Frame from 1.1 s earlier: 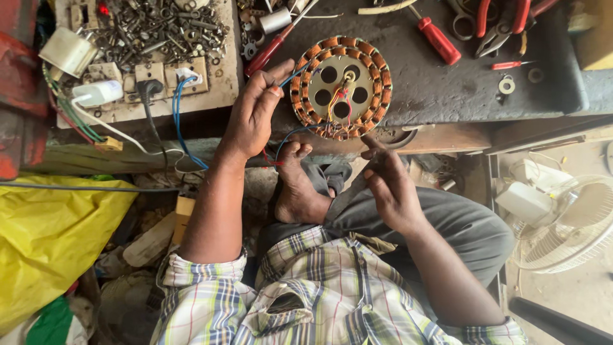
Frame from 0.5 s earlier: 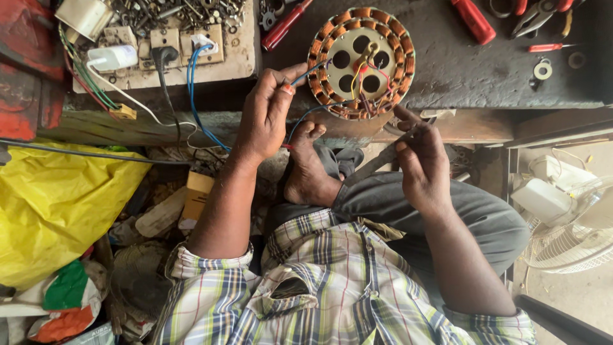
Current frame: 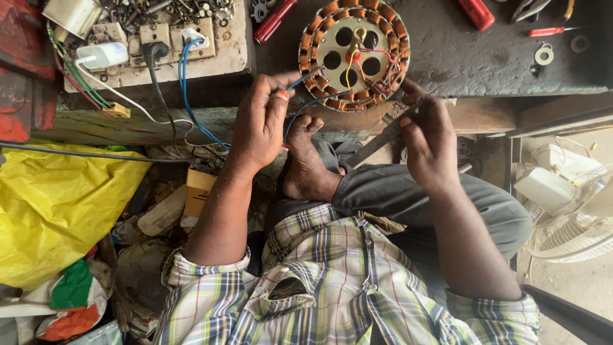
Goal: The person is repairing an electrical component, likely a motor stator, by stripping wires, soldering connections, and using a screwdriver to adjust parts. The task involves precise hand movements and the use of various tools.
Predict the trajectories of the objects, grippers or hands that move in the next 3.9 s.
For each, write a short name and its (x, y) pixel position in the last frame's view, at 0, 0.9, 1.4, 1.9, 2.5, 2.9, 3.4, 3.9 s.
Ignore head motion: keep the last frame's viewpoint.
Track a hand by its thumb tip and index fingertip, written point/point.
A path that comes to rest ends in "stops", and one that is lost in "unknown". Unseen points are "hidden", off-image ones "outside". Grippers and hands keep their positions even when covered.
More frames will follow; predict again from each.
blue test lead wire: (298, 81) (310, 99) (323, 113) (319, 110) (308, 94) (309, 68) (292, 29) hidden
flat metal hacksaw blade: (383, 139) (384, 139) (385, 128) (382, 128) (389, 136) (392, 167) (390, 178) (400, 202)
left hand: (283, 88)/(288, 88) (298, 101)/(302, 96) (309, 117)/(315, 110) (308, 112)/(314, 109) (295, 96)/(300, 96) (290, 77)/(290, 71) (281, 38)/(283, 30) (268, 26)/(271, 34)
right hand: (409, 122)/(407, 97) (403, 125)/(402, 108) (401, 112)/(401, 91) (395, 116)/(397, 93) (402, 130)/(404, 108) (409, 157)/(412, 141) (413, 170)/(417, 153) (421, 194)/(425, 179)

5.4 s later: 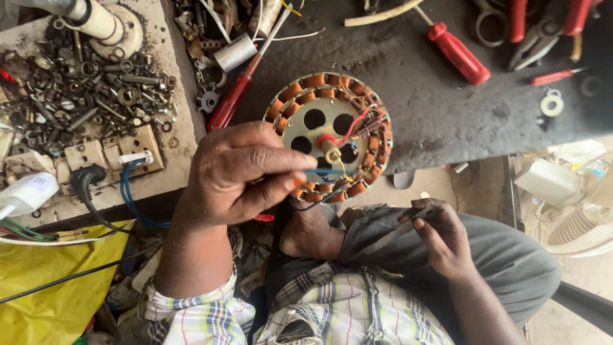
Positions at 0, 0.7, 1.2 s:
blue test lead wire: (321, 171) (326, 151) (325, 144)
left hand: (300, 174)/(307, 157) (305, 156)/(307, 147) (307, 142)/(308, 140)
right hand: (419, 224)/(416, 206) (418, 236)/(416, 218) (432, 251)/(433, 247)

